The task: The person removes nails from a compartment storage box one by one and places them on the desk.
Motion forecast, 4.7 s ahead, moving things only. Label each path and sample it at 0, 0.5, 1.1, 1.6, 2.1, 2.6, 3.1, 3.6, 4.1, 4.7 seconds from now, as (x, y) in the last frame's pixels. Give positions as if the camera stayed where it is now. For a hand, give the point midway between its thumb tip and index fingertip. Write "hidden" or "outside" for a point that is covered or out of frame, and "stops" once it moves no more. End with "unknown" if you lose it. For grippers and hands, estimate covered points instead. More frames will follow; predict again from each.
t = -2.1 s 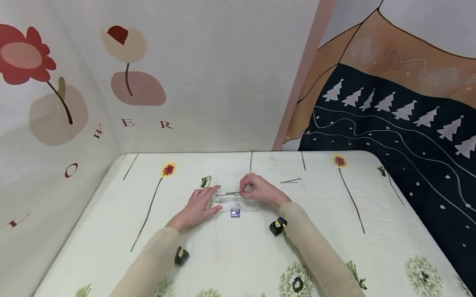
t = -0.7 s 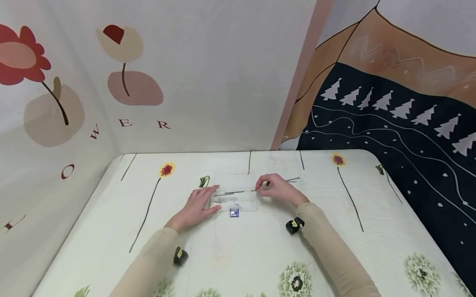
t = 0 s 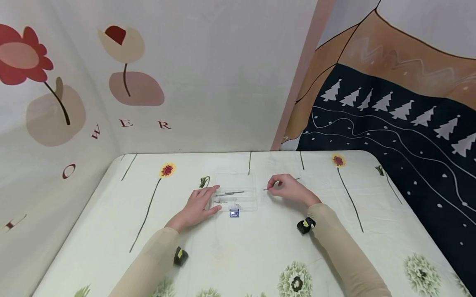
thin metal nail: (271, 189) (283, 187) (292, 184) stops
right hand: (263, 190) (275, 189) (285, 186) (285, 184) (284, 183) (281, 179) (271, 176) (255, 180) (242, 182) (235, 187)

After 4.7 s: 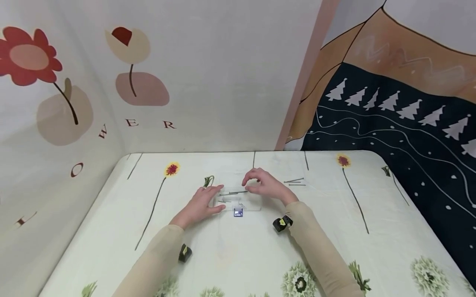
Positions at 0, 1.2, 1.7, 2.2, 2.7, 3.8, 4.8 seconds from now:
thin metal nail: (235, 193) (233, 194) (232, 196) (234, 196) (235, 194) (246, 187) (262, 182)
right hand: (238, 187) (227, 197) (228, 196) (229, 196) (232, 195) (242, 187) (259, 181)

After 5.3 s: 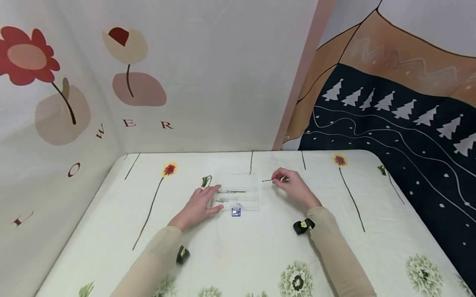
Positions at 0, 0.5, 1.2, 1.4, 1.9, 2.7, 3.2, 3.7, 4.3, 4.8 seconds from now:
thin metal nail: (270, 180) (281, 180) (293, 184) (294, 184) (296, 188) hidden hidden hidden (296, 186) (296, 186)
right hand: (266, 180) (278, 179) (289, 184) (290, 184) (293, 184) (284, 185) (272, 187) (260, 190) (242, 189) (227, 193)

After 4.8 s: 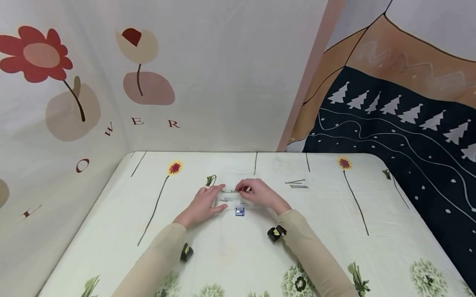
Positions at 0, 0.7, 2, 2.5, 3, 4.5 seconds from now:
right hand: (231, 193) (223, 198) (221, 199) (219, 201) (219, 202) (225, 193)

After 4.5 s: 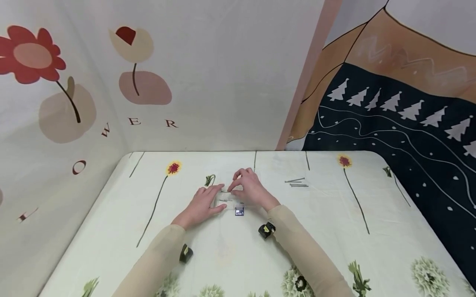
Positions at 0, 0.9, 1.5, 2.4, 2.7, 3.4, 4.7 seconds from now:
thin metal nail: (232, 192) (232, 194) (232, 194) (235, 191) (238, 189) (256, 186) (288, 185)
right hand: (223, 193) (223, 196) (223, 196) (223, 189) (228, 187) (245, 187) (278, 187)

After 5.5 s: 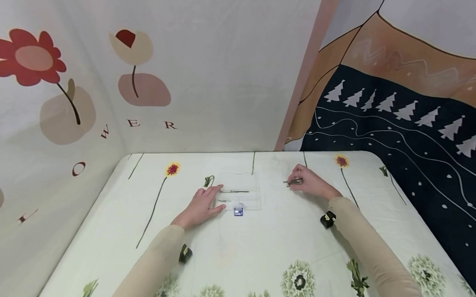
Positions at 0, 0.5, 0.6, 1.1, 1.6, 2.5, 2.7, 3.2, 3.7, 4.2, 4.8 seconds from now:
right hand: (283, 185) (275, 180) (273, 181) (262, 186) (250, 189) (234, 197) (230, 198) (229, 197) stops

